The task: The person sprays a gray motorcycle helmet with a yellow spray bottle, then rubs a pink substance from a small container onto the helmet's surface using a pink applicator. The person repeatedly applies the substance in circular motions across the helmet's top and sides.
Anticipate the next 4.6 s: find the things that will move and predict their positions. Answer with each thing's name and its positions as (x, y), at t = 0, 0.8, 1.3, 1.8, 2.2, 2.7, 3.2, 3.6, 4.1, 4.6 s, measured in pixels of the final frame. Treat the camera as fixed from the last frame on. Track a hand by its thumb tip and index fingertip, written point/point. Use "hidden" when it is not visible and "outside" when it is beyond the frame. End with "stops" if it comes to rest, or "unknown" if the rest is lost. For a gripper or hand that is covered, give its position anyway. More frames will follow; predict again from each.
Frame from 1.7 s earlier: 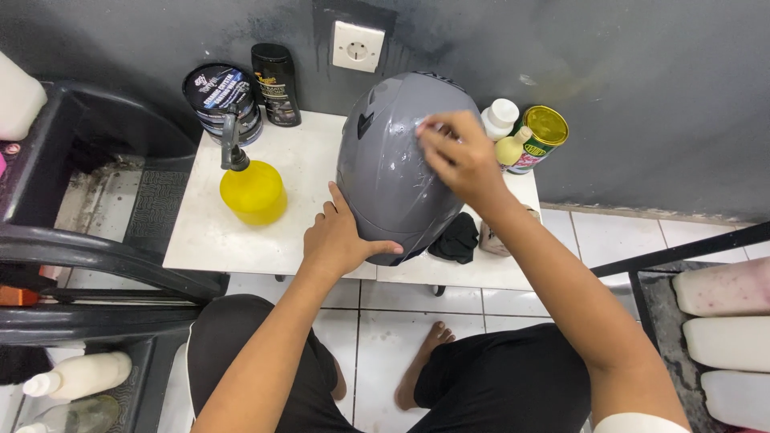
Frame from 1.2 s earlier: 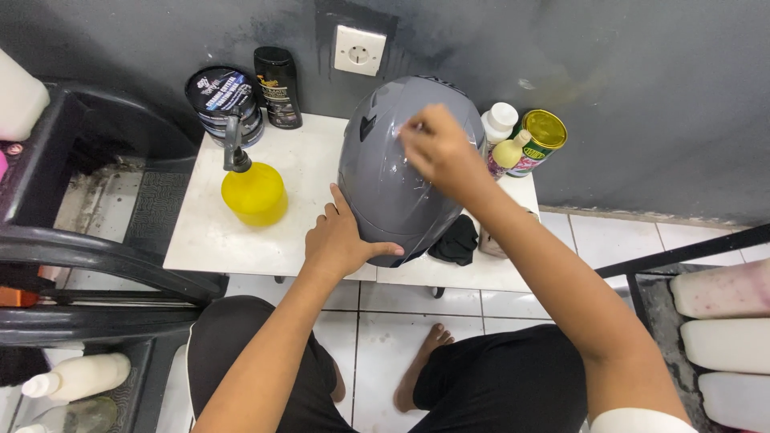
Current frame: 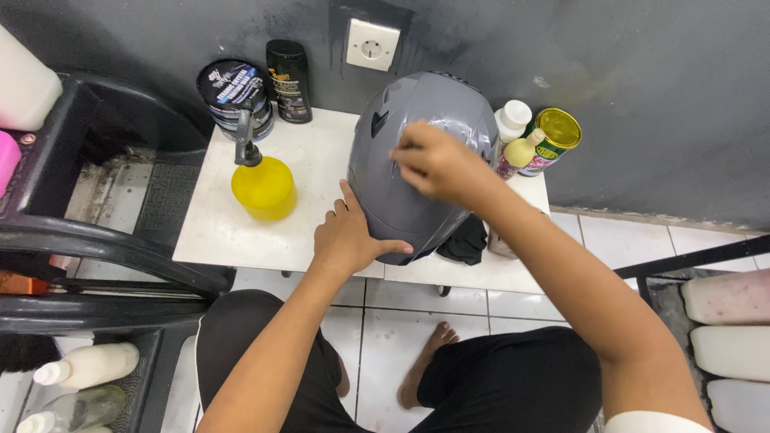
small pink applicator: (395, 155) (410, 122) (405, 164) (442, 123) (426, 146) (409, 189) (431, 183) (516, 189) (521, 224) hidden
left hand: (413, 249)/(343, 184) (414, 249)/(343, 184) (416, 251)/(345, 186) (418, 248)/(344, 185) (419, 246)/(344, 185) (420, 245)/(345, 184) (421, 252)/(350, 175) (470, 254)/(488, 191) (517, 262)/(506, 195) (518, 258)/(520, 213)
right hand: (398, 164)/(395, 161) (415, 129)/(412, 130) (411, 169)/(403, 169) (447, 130)/(438, 123) (426, 156)/(421, 149) (412, 200)/(404, 196) (431, 197)/(422, 188) (516, 193)/(514, 184) (519, 226)/(512, 220) (515, 238)/(512, 228)

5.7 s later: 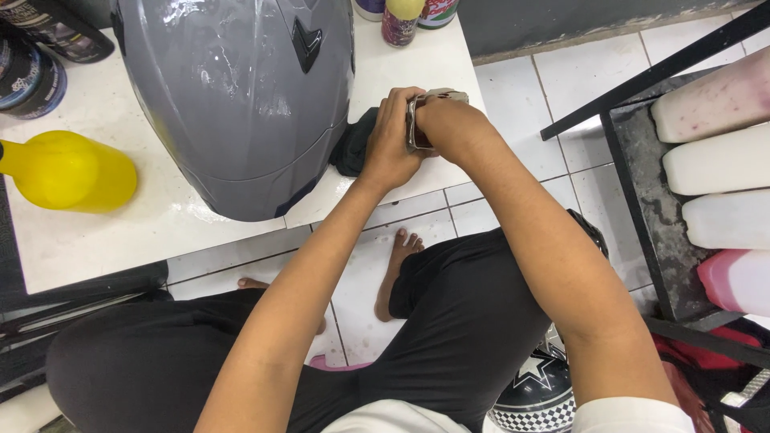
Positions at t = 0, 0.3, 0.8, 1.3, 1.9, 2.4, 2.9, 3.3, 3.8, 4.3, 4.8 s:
yellow spray bottle: (60, 170) (60, 170) (60, 170) (60, 170) (60, 170) (60, 170) (60, 170) (78, 180) (121, 204) (346, 219) (364, 219)
left hand: (439, 153)/(426, 95) (438, 148)/(422, 93) (440, 150)/(425, 94) (437, 144)/(428, 87) (406, 133)/(414, 69) outside outside (2, 192)/(17, 164) outside/(84, 172) (228, 172)/(332, 215) (260, 177)/(361, 206)
right hand: (443, 141)/(430, 134) (437, 123)/(428, 121) (434, 127)/(427, 122) (444, 123)/(440, 120) (409, 99)/(424, 106) (72, 153)/(93, 162) outside outside outside (219, 129)/(219, 130) (270, 144)/(257, 148)

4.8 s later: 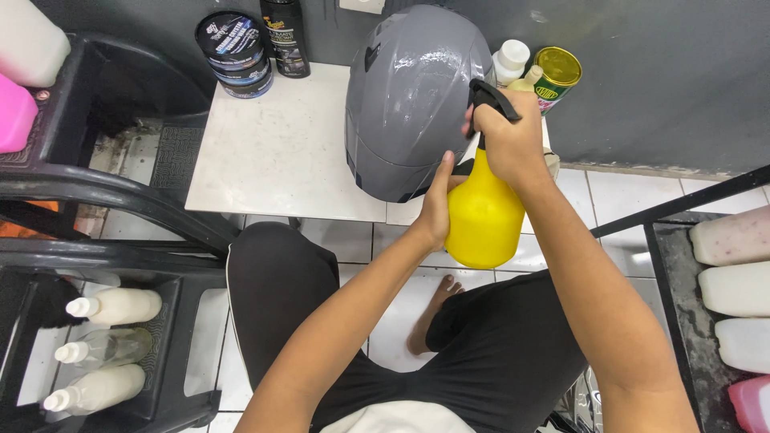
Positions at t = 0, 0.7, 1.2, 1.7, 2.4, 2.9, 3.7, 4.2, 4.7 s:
yellow spray bottle: (485, 207) (508, 208) (480, 209) (510, 210) (485, 192) (346, 128) (252, 132) (259, 134) (262, 119)
left hand: (450, 146)/(498, 188) (477, 150)/(512, 188) (442, 156)/(478, 189) (477, 153)/(505, 194) (458, 144)/(473, 169) (331, 80)/(349, 88) (229, 109)/(236, 117) (232, 115)/(228, 121) (272, 91)/(276, 96)
right hand: (474, 123)/(459, 127) (499, 124)/(485, 125) (464, 131)/(450, 136) (502, 128)/(483, 124) (476, 103)/(454, 98) (323, 42)/(302, 22) (225, 73)/(208, 62) (217, 76)/(219, 62) (292, 115)/(280, 92)

